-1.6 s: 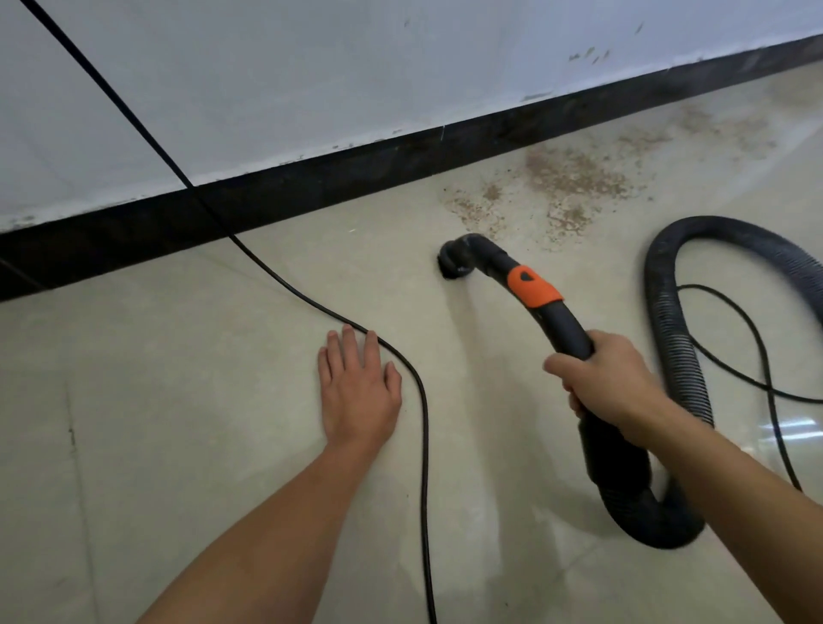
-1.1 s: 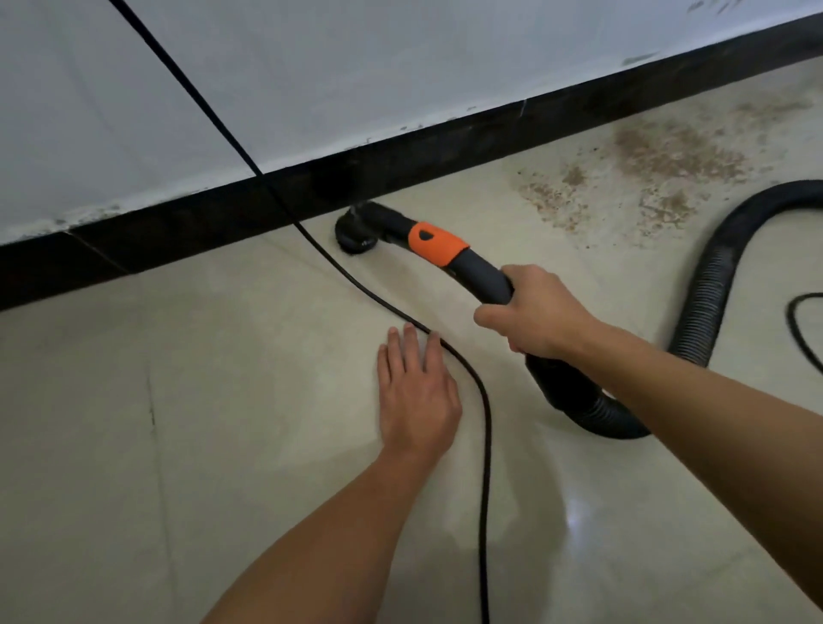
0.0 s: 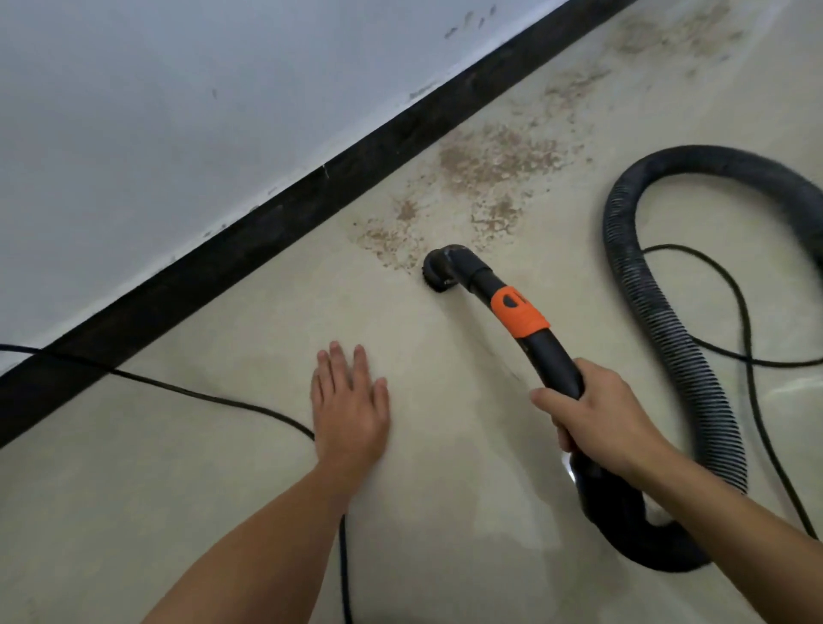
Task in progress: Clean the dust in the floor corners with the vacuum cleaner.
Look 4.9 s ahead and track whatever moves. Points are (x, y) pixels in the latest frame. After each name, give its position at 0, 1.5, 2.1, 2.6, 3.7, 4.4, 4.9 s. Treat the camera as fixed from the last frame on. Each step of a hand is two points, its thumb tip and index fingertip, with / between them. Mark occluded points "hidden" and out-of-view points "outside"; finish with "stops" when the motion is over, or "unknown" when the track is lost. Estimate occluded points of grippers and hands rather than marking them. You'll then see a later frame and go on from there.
black vacuum hose wand with orange collar: (521, 314) (392, 244) (583, 368) (625, 289) (488, 233) (423, 217) (488, 221)
right hand: (533, 397)/(554, 398) (429, 298)/(439, 286) (626, 453)/(653, 452) (615, 377)/(630, 382) (506, 301)/(517, 300) (452, 281)/(461, 279) (518, 286)/(529, 283)

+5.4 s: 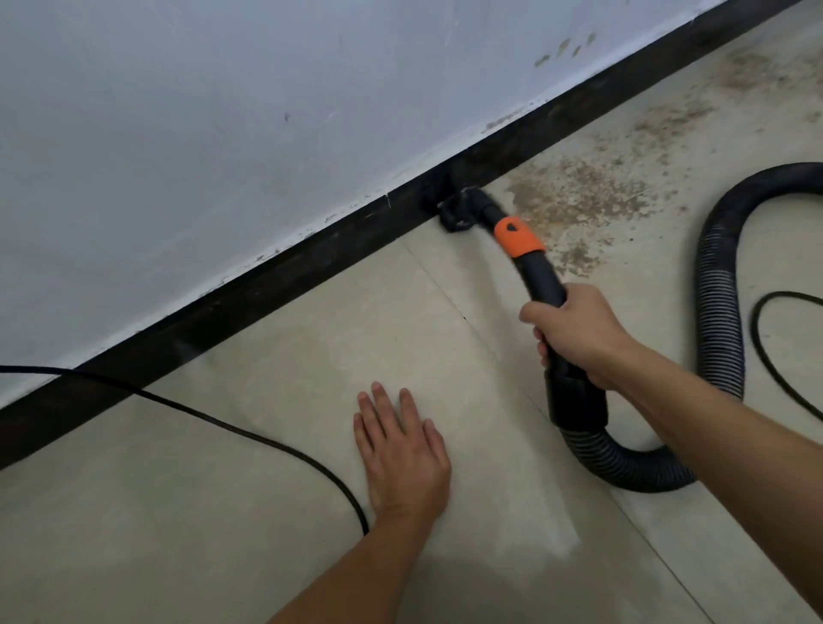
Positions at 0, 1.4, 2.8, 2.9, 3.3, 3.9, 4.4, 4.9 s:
black vacuum hose wand with orange collar: (519, 238) (696, 350) (639, 266) (632, 259) (617, 191) (611, 224) (590, 257) outside
left hand: (424, 426)/(401, 402) (483, 404)/(460, 368) (480, 404)/(460, 374) (480, 406)/(460, 375) (481, 406)/(461, 373) (480, 406)/(460, 375) stops
right hand: (522, 315)/(533, 315) (708, 451)/(730, 459) (641, 349)/(654, 349) (638, 339)/(653, 341) (605, 264)/(615, 264) (626, 304)/(636, 304) (615, 336)/(627, 334) outside

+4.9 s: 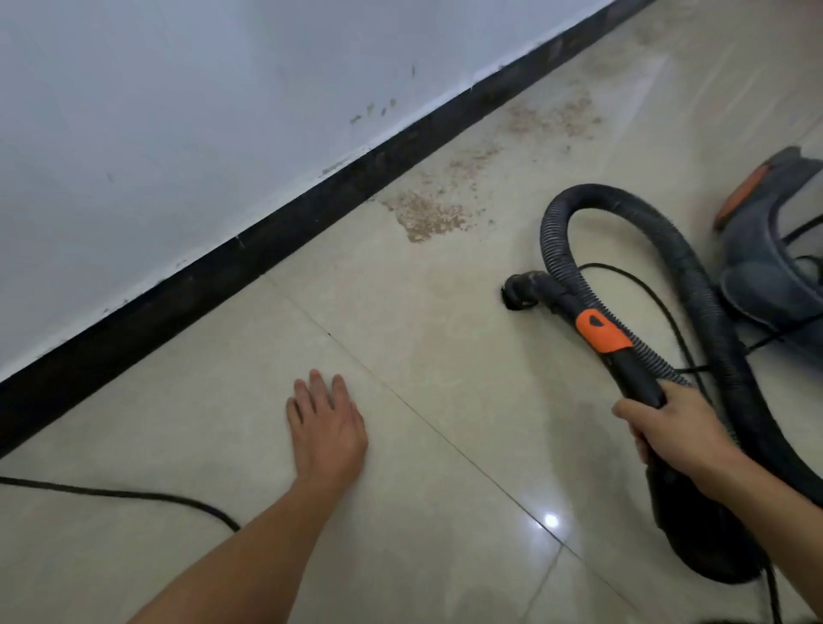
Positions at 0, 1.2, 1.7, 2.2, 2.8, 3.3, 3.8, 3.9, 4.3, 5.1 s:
black vacuum hose wand with orange collar: (603, 332) (524, 251) (482, 247) (447, 217) (409, 217) (556, 230) (503, 205) (486, 207) (469, 178) (524, 226)
left hand: (345, 409)/(331, 387) (379, 365)/(359, 349) stops
right hand: (616, 411)/(634, 419) (527, 314)/(536, 313) (491, 306)/(500, 305) (453, 273)/(460, 273) (421, 273)/(428, 273) (549, 292)/(558, 290) (498, 263)/(505, 261) (488, 262)/(495, 260) (463, 230)/(472, 231) (531, 287)/(539, 286)

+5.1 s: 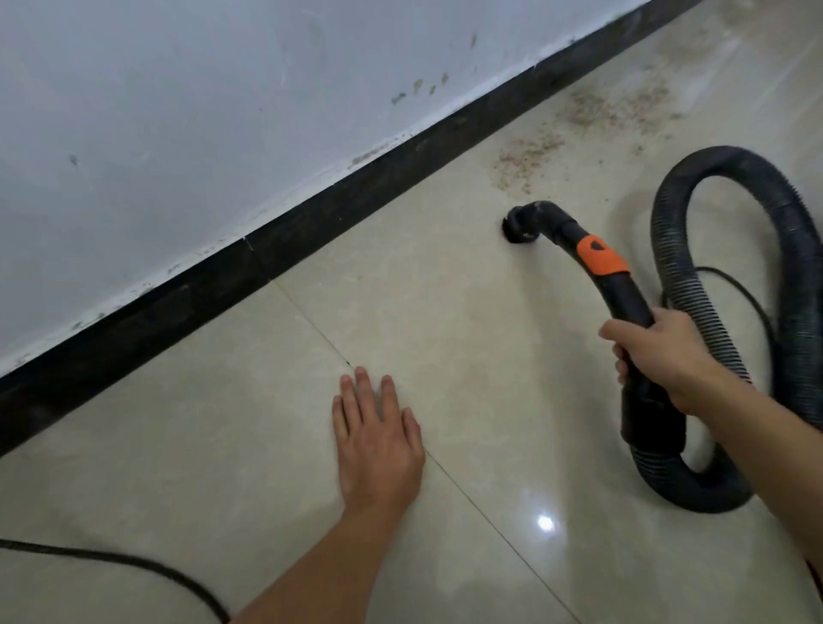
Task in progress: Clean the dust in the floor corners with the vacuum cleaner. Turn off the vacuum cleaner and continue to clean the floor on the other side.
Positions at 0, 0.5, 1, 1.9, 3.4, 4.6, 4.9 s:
black vacuum hose wand with orange collar: (602, 256) (556, 214) (548, 410) (598, 340) hidden hidden hidden
left hand: (403, 412)/(380, 384) (404, 412)/(380, 386) (403, 426)/(386, 388) (306, 567)/(301, 526) unknown
right hand: (602, 333)/(614, 334) (551, 285)/(559, 285) (612, 508)/(622, 500) (587, 428)/(599, 429) unknown

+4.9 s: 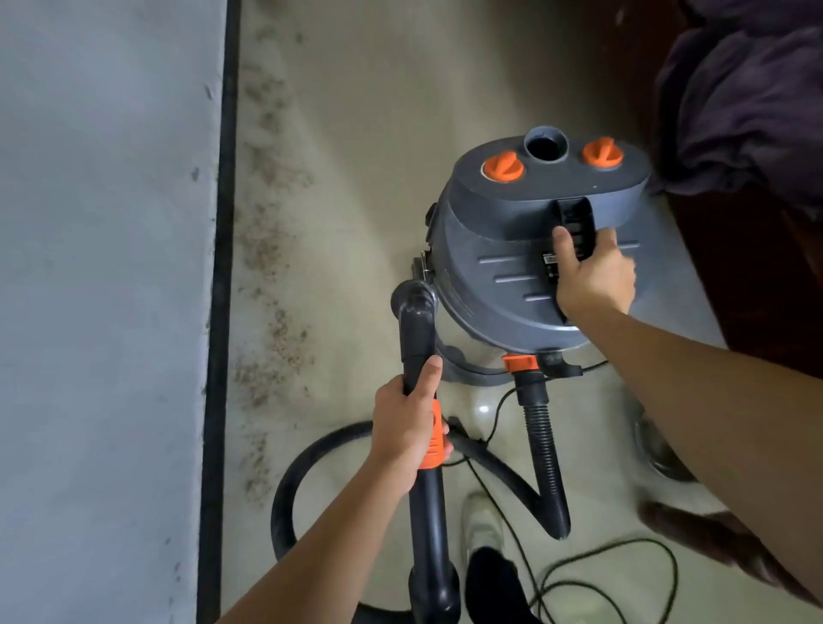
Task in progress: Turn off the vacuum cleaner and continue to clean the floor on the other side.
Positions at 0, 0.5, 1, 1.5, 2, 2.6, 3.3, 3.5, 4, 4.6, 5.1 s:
black vacuum hose wand with orange collar: (428, 435) (450, 230) (450, 163) (384, 251) (251, 551) (472, 535) outside outside outside outside outside
grey canister vacuum cleaner: (538, 251) (499, 136) (471, 112) (463, 124) stops
left hand: (442, 355)/(435, 396) (445, 182)/(443, 209) (443, 116)/(442, 144) (367, 199)/(368, 224) (200, 495)/(224, 522) outside outside outside outside outside outside
right hand: (568, 227)/(591, 251) (526, 26)/(550, 47) outside (458, 195)/(460, 198) (363, 621)/(355, 594) (533, 589)/(539, 564) outside outside outside outside outside

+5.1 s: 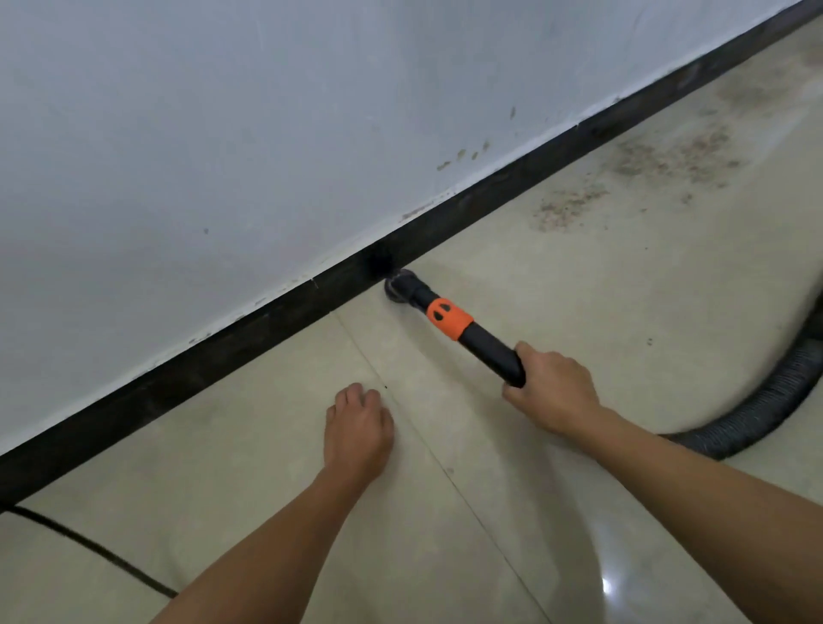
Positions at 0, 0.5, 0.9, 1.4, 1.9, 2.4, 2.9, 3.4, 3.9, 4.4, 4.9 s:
black vacuum hose wand with orange collar: (450, 318) (556, 217) (542, 221) (608, 192) (655, 287) (607, 245) (620, 193) (574, 220) (752, 412) outside (733, 296)
left hand: (381, 406)/(372, 403) (434, 334)/(423, 324) (435, 335)/(424, 325) (434, 335)/(420, 326) (470, 296)/(463, 285) (485, 300)/(472, 285) (488, 294)/(472, 286) (488, 293)/(471, 284) (482, 299)/(467, 280) (532, 295)/(514, 282) (537, 293)/(516, 280)
right hand: (507, 378)/(519, 366) (570, 298)/(578, 292) (564, 302)/(574, 293) (613, 268)/(624, 265) (679, 375)/(696, 364) (625, 322)/(634, 310) (620, 263)/(627, 260) (599, 287)/(604, 276) (788, 521)/(796, 495) outside (742, 381)/(756, 381)

